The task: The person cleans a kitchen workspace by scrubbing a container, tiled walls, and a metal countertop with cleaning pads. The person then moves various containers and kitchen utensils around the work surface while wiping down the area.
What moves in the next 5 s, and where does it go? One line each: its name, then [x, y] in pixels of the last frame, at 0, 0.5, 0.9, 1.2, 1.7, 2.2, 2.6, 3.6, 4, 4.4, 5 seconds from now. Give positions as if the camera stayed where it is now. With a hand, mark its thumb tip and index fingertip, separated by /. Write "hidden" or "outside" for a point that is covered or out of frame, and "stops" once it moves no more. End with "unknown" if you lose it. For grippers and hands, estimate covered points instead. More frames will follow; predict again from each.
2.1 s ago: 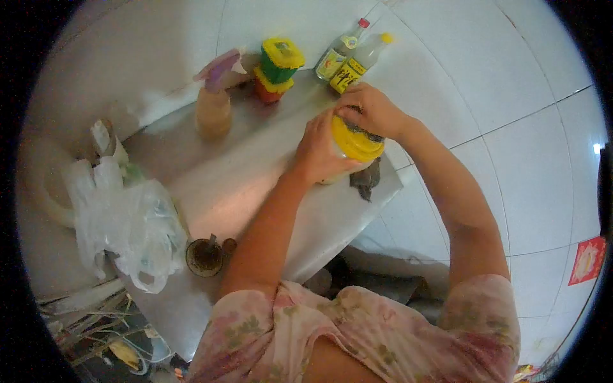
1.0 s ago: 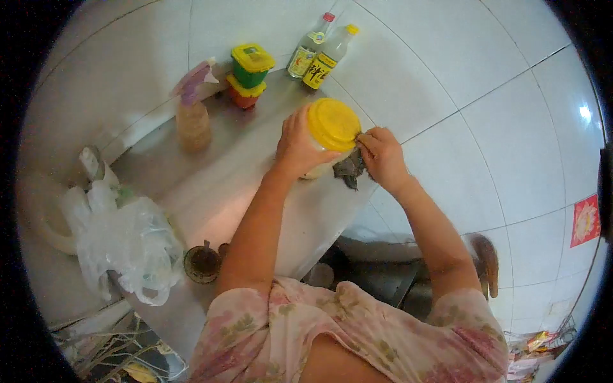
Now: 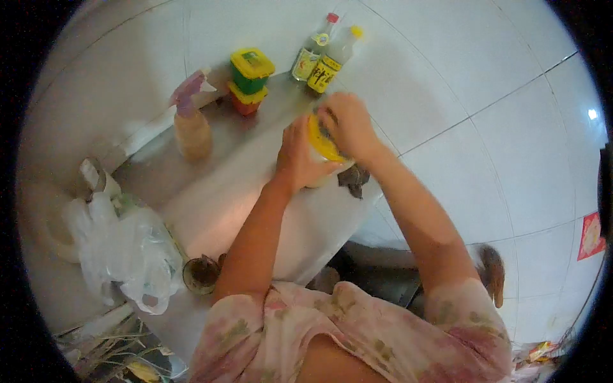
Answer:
clear plastic jar with yellow lid: [324, 148] [325, 145] [324, 142] [325, 144] [323, 144] [322, 143] [323, 141] [328, 137] [318, 139] [327, 143] [324, 129]
steel wool scouring pad: [328, 130] [345, 137] [335, 139] [342, 135] [341, 144] [343, 133] [346, 139] [294, 205] stops
gray cleaning cloth: [353, 179] [353, 179] [353, 179] [353, 179] [353, 179] [353, 179] [353, 179] [353, 159] [321, 134] [327, 120] [348, 131]
left hand: [334, 165]/[309, 114] [335, 162]/[307, 111] [335, 163]/[308, 112] [335, 162]/[308, 113] [334, 162]/[306, 112] [335, 160]/[308, 112] [335, 158]/[310, 111] [327, 152]/[310, 104] [326, 154]/[308, 110] [333, 153]/[305, 108] [331, 150]/[309, 105]
right hand: [328, 113]/[330, 109] [336, 129]/[341, 126] [333, 137]/[336, 126] [341, 163]/[334, 130] [340, 147]/[333, 125] [342, 129]/[341, 114] [341, 131]/[347, 111] [346, 165]/[351, 150] [318, 147]/[315, 121] [331, 95]/[335, 96] [341, 146]/[353, 110]

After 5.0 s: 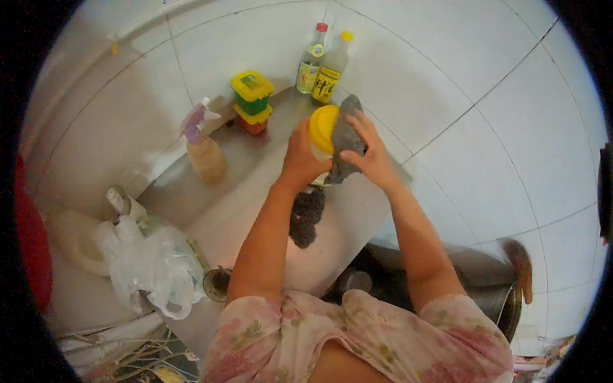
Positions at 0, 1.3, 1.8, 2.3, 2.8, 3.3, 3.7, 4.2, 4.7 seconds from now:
clear plastic jar with yellow lid: [326, 140] hidden [320, 118] [310, 91] [309, 94] [324, 129] [343, 178] [336, 167] [337, 170]
steel wool scouring pad: [306, 216] [306, 216] [306, 216] [306, 216] [306, 216] [303, 212] [370, 186] [345, 187] [341, 166]
gray cleaning cloth: [347, 139] [339, 138] [366, 188] [364, 161] [365, 162] [372, 170] stops
right hand: [341, 155]/[349, 117] [337, 112]/[339, 104] [367, 199]/[373, 178] [356, 168]/[367, 149] [360, 175]/[363, 156] [297, 230]/[297, 211] [368, 199]/[385, 174] [352, 185]/[360, 167] [352, 160]/[354, 144]

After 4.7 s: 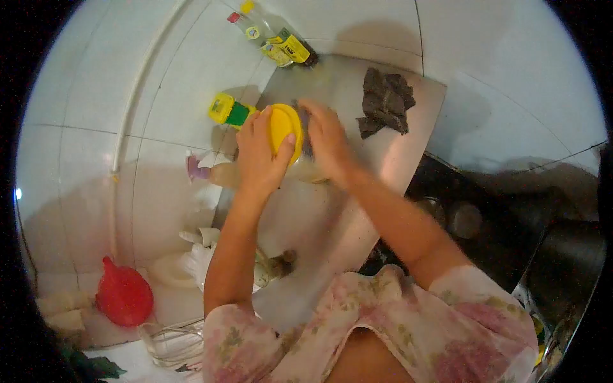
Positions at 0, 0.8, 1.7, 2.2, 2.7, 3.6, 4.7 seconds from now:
clear plastic jar with yellow lid: [293, 144] [297, 155] [293, 173] [298, 174] [295, 168] [289, 173] [289, 179]
steel wool scouring pad: [306, 132] [318, 144] [321, 172] [325, 166] [318, 170] [295, 143] [297, 147]
left hand: [290, 137]/[268, 109] [297, 169]/[288, 125] [293, 159]/[269, 133] [295, 164]/[278, 128] [298, 166]/[287, 121] [298, 171]/[272, 136] [293, 206]/[283, 156]
right hand: [307, 122]/[304, 102] [325, 131]/[313, 112] [328, 171]/[324, 144] [329, 170]/[325, 141] [326, 166]/[317, 144] [298, 143]/[281, 126] [289, 138]/[275, 138]

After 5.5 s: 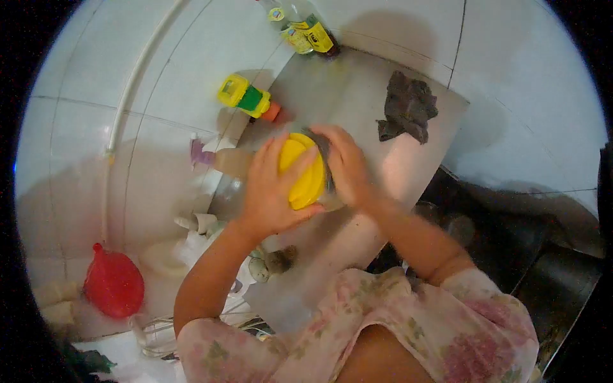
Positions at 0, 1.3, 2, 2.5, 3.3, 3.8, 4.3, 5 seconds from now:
clear plastic jar with yellow lid: [307, 172] [324, 160] [311, 145] [303, 127] [299, 107] [301, 96] [301, 98] [292, 86]
steel wool scouring pad: [324, 158] [349, 256] stops
gray cleaning cloth: [408, 108] [377, 140] [347, 118] [325, 103] [329, 124] [326, 146] [352, 102] [390, 145]
left hand: [315, 208]/[311, 150] [318, 146]/[305, 112] [309, 122]/[285, 101] [290, 139]/[255, 96] [306, 105]/[280, 73] [305, 89]/[268, 74] [294, 116]/[257, 69] [335, 121]/[342, 104]
right hand: [327, 147]/[312, 136] [373, 129]/[370, 113] [310, 98]/[311, 91] [311, 79]/[297, 80] [315, 129]/[325, 104] [327, 146]/[336, 124] [353, 86]/[347, 69] [404, 138]/[391, 121]

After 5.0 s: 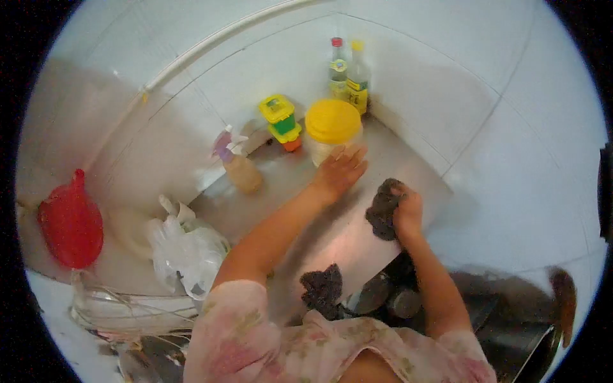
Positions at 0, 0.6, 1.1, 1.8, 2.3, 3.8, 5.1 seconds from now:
clear plastic jar with yellow lid: [333, 132] [311, 109] stops
steel wool scouring pad: [323, 290] [323, 290] [323, 290] [323, 290] [323, 290] [295, 221] [295, 221]
gray cleaning cloth: [384, 209] [384, 211] [390, 211] [387, 208] [385, 208] [422, 112] [486, 33]
left hand: [353, 174]/[365, 163] [265, 173]/[236, 178] [264, 164]/[234, 164] [201, 292]/[190, 274] [222, 304]/[210, 290] [309, 234]/[304, 213] [309, 237]/[304, 217]
right hand: [399, 206]/[393, 190] [399, 204]/[393, 188] [402, 204]/[396, 189] [402, 201]/[395, 187] [396, 200]/[393, 186] [427, 131]/[422, 119] [495, 59]/[487, 39]

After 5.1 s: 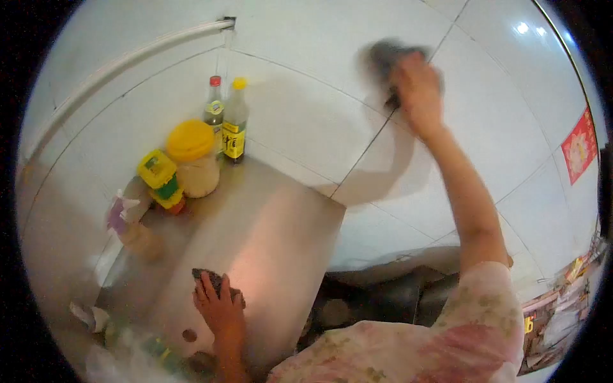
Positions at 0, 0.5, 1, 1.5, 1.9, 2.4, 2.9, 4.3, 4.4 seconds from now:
steel wool scouring pad: [216, 285] [223, 269] [379, 94] [379, 78] [378, 86] [377, 72] [363, 113] [351, 39] [356, 70]
gray cleaning cloth: [393, 67] [450, 131] [487, 129] [487, 130] [487, 130] [486, 130] [487, 129] [488, 128] [490, 121]
left hand: [237, 297]/[224, 280] [233, 277]/[222, 260] [389, 110]/[393, 95] [384, 98]/[394, 93] [387, 101]/[396, 95] [388, 88]/[397, 83] [370, 129]/[379, 121] [364, 53]/[369, 45] [366, 77]/[371, 70]
right hand: [397, 90]/[392, 72] [457, 146]/[452, 129] [490, 140]/[487, 126] [490, 140]/[487, 126] [490, 140]/[488, 126] [490, 141]/[488, 128] [491, 141]/[488, 127] [490, 140]/[490, 126] [491, 133]/[492, 115]

